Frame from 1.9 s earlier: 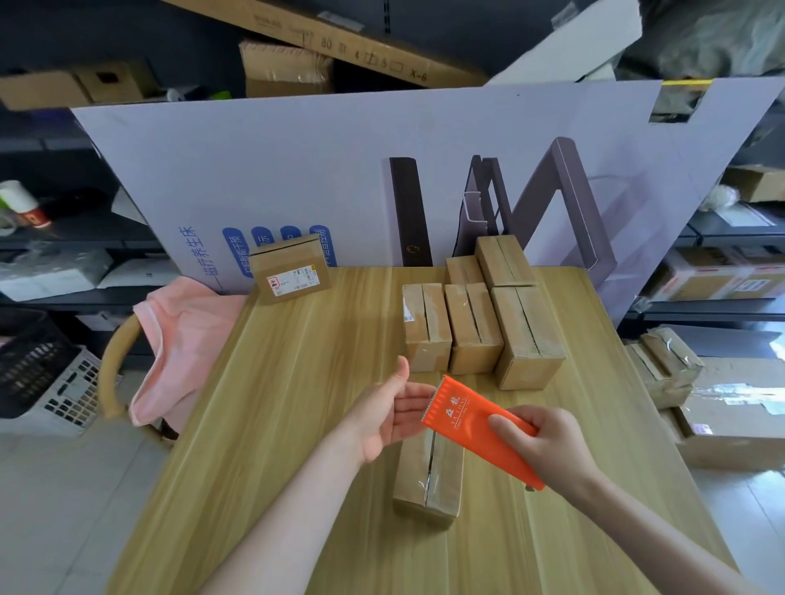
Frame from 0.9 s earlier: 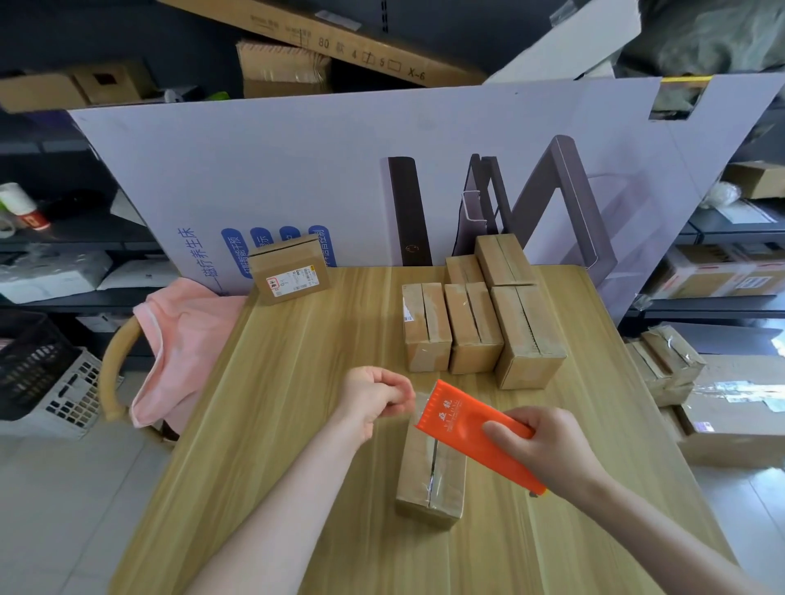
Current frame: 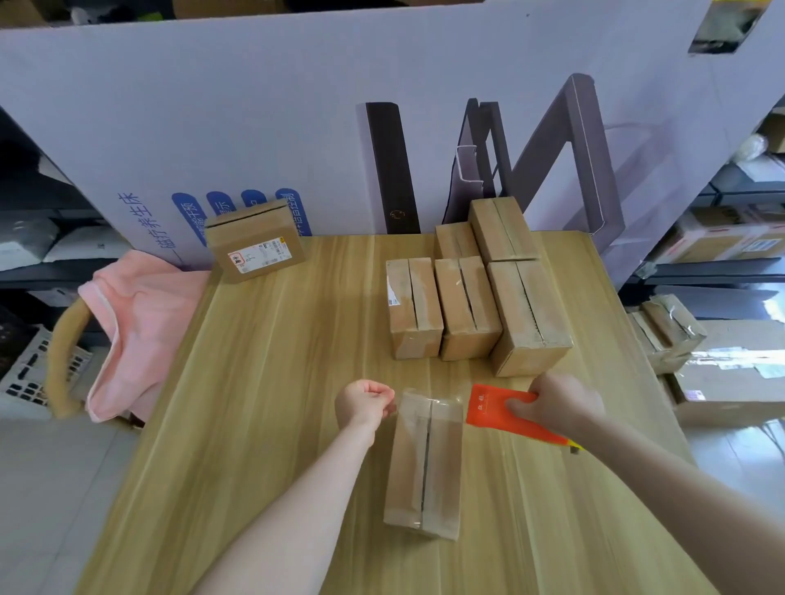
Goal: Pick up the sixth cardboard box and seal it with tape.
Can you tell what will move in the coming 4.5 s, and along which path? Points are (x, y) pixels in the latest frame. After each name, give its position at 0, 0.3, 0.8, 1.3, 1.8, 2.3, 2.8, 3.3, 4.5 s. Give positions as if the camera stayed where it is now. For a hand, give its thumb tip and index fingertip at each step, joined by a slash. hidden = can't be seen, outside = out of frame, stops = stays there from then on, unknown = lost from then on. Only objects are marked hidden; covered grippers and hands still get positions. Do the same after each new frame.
orange tape dispenser with tape roll: (515, 415) (509, 415) (481, 401) (509, 430) (483, 465) (476, 465) (501, 459) (504, 459) (529, 444)
small plain cardboard box: (424, 466) (424, 466) (421, 469) (428, 470) (451, 505) (455, 509) (464, 505) (462, 507) (460, 493)
left hand: (388, 395)/(389, 394) (389, 390)/(352, 386) (412, 396)/(392, 390) (402, 411)/(386, 413) (408, 467)/(392, 463) (409, 469)/(415, 436) (415, 476)/(418, 415) (427, 459)/(439, 433) (406, 500)/(397, 516)
right hand: (510, 401)/(537, 415) (504, 399)/(534, 416) (483, 379)/(498, 385) (513, 407)/(536, 434) (505, 436)/(498, 481) (495, 436)/(488, 478) (522, 438)/(514, 475) (525, 438)/(515, 475) (553, 420)/(542, 461)

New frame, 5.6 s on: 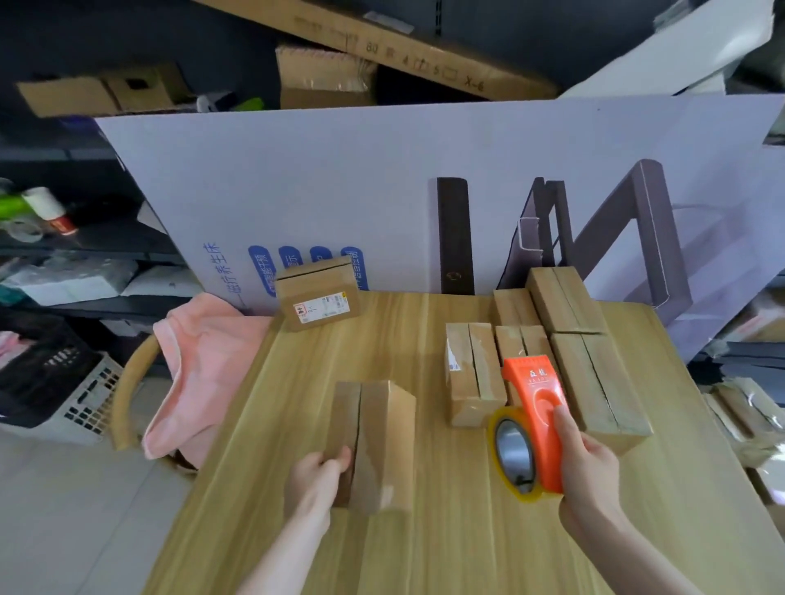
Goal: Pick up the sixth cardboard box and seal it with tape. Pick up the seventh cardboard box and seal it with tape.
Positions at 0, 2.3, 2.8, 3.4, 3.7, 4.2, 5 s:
orange tape dispenser with tape roll: (531, 427) hidden (443, 351) (661, 498) (740, 571) (718, 593) outside
small plain cardboard box: (372, 444) (473, 293) stops
small cardboard box with white shipping label: (319, 293) (316, 288) (333, 349) (456, 481) (546, 585) outside outside
left hand: (349, 453)/(347, 464) (331, 299)/(316, 262) (341, 369)/(332, 318) (466, 509)/(420, 411) outside/(501, 488) outside/(553, 582) (693, 510)/(678, 508)

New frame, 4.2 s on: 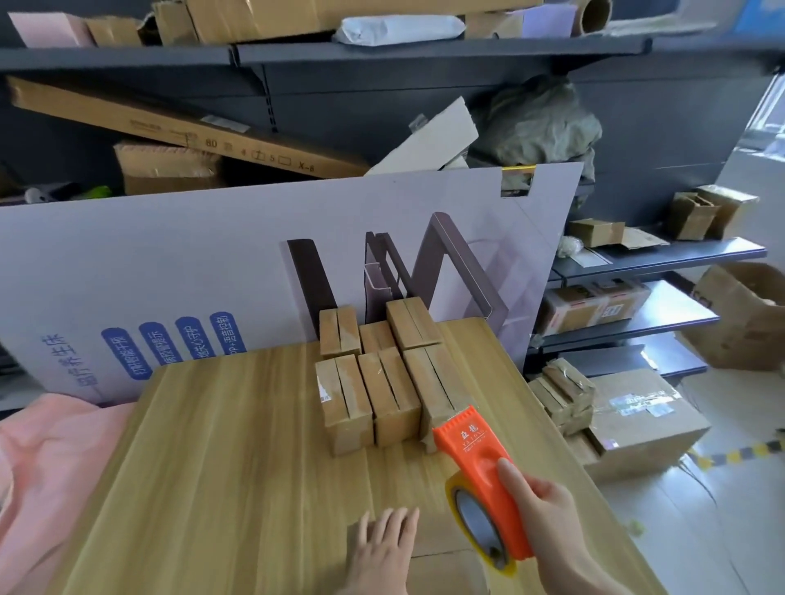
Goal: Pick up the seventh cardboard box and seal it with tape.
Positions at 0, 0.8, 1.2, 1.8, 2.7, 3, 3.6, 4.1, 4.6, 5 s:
orange tape dispenser with tape roll: (485, 488) (487, 472) (487, 473) (465, 505) (494, 528) (484, 534) (482, 537) (454, 546) (463, 554) (494, 556)
small cardboard box with white shipping label: (420, 559) (416, 572) (416, 572) (416, 572) (416, 572) (416, 572) (416, 572) (391, 578) (393, 568) (396, 564)
left hand: outside/(417, 553) (429, 423)/(436, 431) (429, 438)/(424, 441) (371, 481)/(375, 481) (318, 551)/(319, 564) (322, 566)/(323, 578) (323, 557)/(331, 575) (321, 550)/(304, 524) (397, 511)/(392, 543) (395, 507)/(391, 535)
right hand: (495, 462)/(495, 504) (495, 452)/(498, 483) (496, 459)/(509, 485) (461, 486)/(482, 506) (477, 512)/(510, 513) (468, 518)/(500, 514) (467, 513)/(495, 510) (445, 526)/(474, 528) (463, 538)/(486, 540) (494, 541)/(512, 549)

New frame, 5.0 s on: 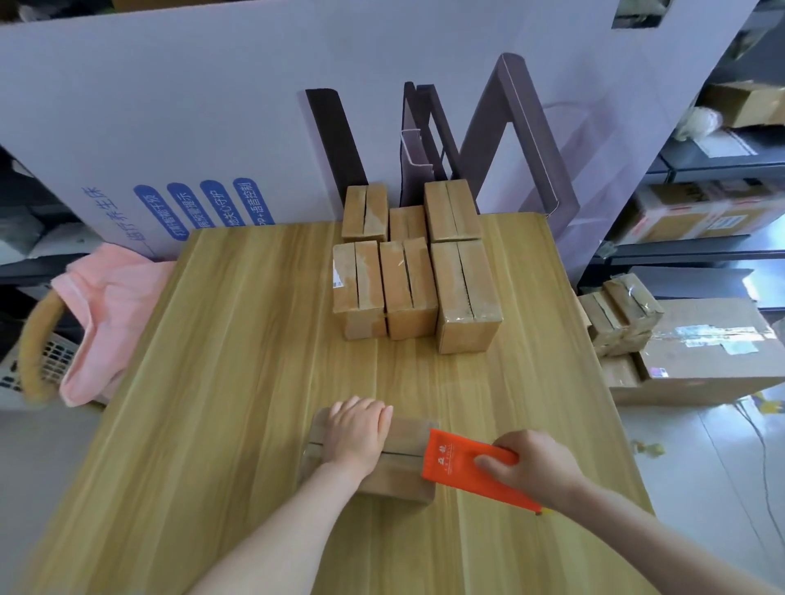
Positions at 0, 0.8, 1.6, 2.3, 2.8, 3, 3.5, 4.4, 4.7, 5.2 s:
orange tape dispenser with tape roll: (476, 469) (499, 465) (474, 415) (463, 393) (460, 408) (460, 405) (446, 413) (502, 484) (494, 484) (472, 464)
small cardboard box with white shipping label: (370, 456) (364, 459) (341, 540) (341, 540) (341, 540) (341, 540) (341, 540) (341, 540) (341, 540) (353, 534)
left hand: (385, 403)/(380, 424) (408, 416)/(399, 421) (377, 373)/(388, 377) (396, 353)/(402, 350) (397, 364)/(396, 365) (380, 350)/(394, 363) (367, 374)/(374, 364) (366, 413)/(369, 405) (375, 406)/(372, 407) (387, 418)/(371, 404)
right hand: (479, 457)/(497, 467) (464, 427)/(495, 430) (488, 404)/(480, 424) (479, 379)/(476, 399) (474, 391)/(471, 408) (474, 390)/(472, 405) (457, 404)/(461, 419) (507, 471)/(520, 489) (493, 469)/(510, 490) (477, 446)/(509, 472)

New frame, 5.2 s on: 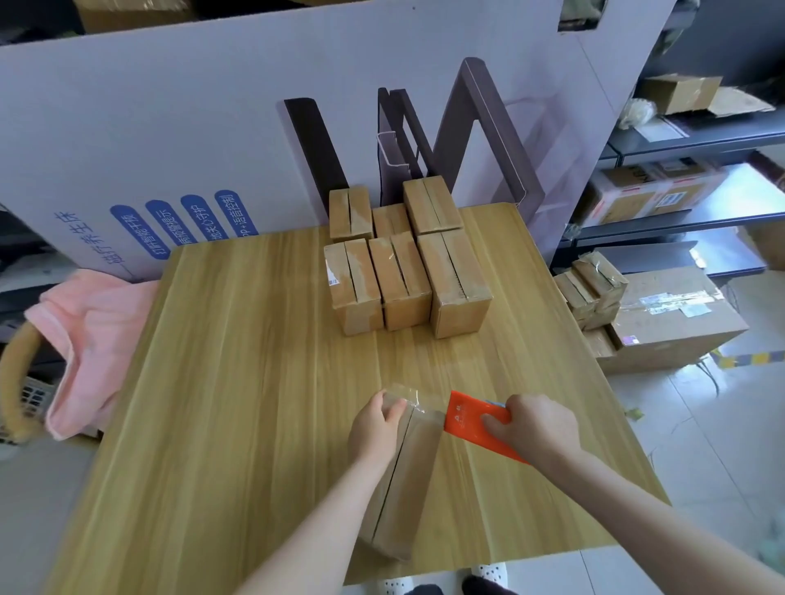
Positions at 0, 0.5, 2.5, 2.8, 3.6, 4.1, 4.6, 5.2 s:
orange tape dispenser with tape roll: (485, 426) (470, 433) (454, 390) (455, 389) (455, 390) (482, 387) (512, 392) (475, 378)
small cardboard box with white shipping label: (400, 478) (401, 474) (427, 443) (422, 445) (418, 439) (423, 441) (419, 450) (385, 473)
left hand: (399, 397)/(381, 389) (390, 398)/(377, 399) (386, 404)/(370, 361) (371, 418)/(368, 428) (360, 427)/(356, 420) (362, 403)/(354, 383) (437, 415)/(426, 406) (379, 390)/(368, 371)
right hand: (486, 409)/(518, 427) (472, 414)/(491, 432) (467, 375)/(469, 414) (468, 374)/(472, 414) (466, 375)/(476, 413) (502, 367)/(496, 405) (530, 374)/(532, 416) (484, 365)/(490, 392)

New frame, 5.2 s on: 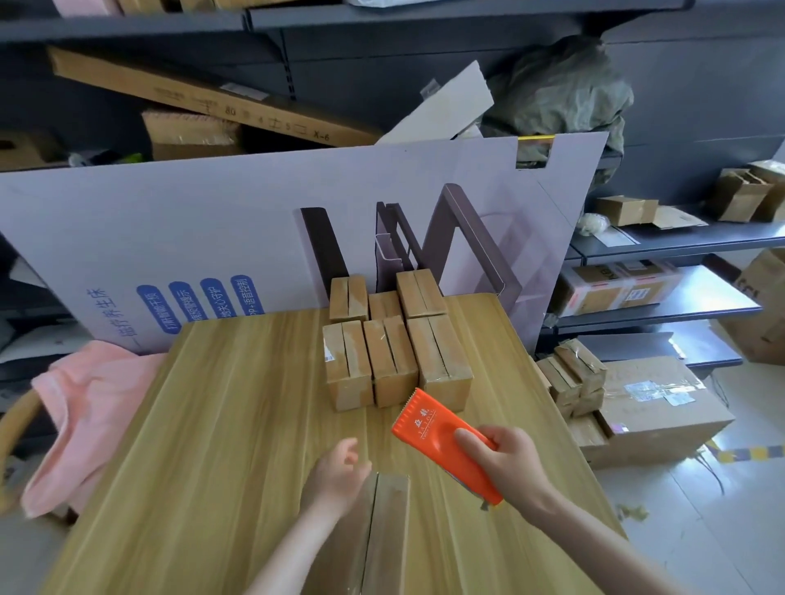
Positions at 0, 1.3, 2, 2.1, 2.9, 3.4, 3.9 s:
orange tape dispenser with tape roll: (448, 445) (427, 479) (449, 472) (466, 479) (446, 491) (440, 477) (428, 471)
small cardboard box with white shipping label: (368, 540) (368, 540) (368, 540) (368, 540) (366, 552) (393, 532) (398, 526)
left hand: (363, 461)/(355, 443) (366, 430)/(367, 439) (305, 440)/(314, 425) (304, 445)/(307, 435) (343, 464)/(318, 464) (345, 483)/(336, 481) (347, 493)/(328, 486)
right hand: (455, 433)/(461, 459) (437, 466)/(435, 477) (452, 461)/(466, 482) (468, 467)/(483, 485) (441, 473)/(465, 479) (438, 457)/(460, 481) (442, 450)/(446, 489)

